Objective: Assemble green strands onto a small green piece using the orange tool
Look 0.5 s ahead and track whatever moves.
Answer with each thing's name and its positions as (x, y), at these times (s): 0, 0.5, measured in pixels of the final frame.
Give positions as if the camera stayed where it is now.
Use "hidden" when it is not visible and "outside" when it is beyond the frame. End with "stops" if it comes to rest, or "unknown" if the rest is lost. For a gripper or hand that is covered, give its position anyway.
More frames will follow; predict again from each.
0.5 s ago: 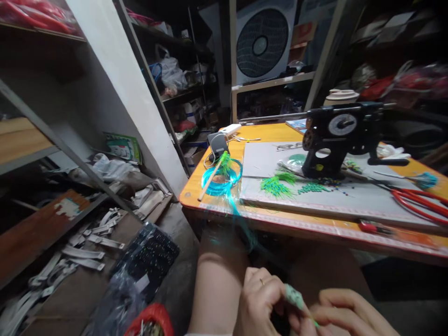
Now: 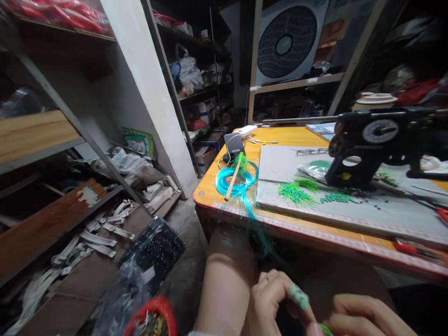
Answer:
small green piece with strands: (298, 294) (249, 240)

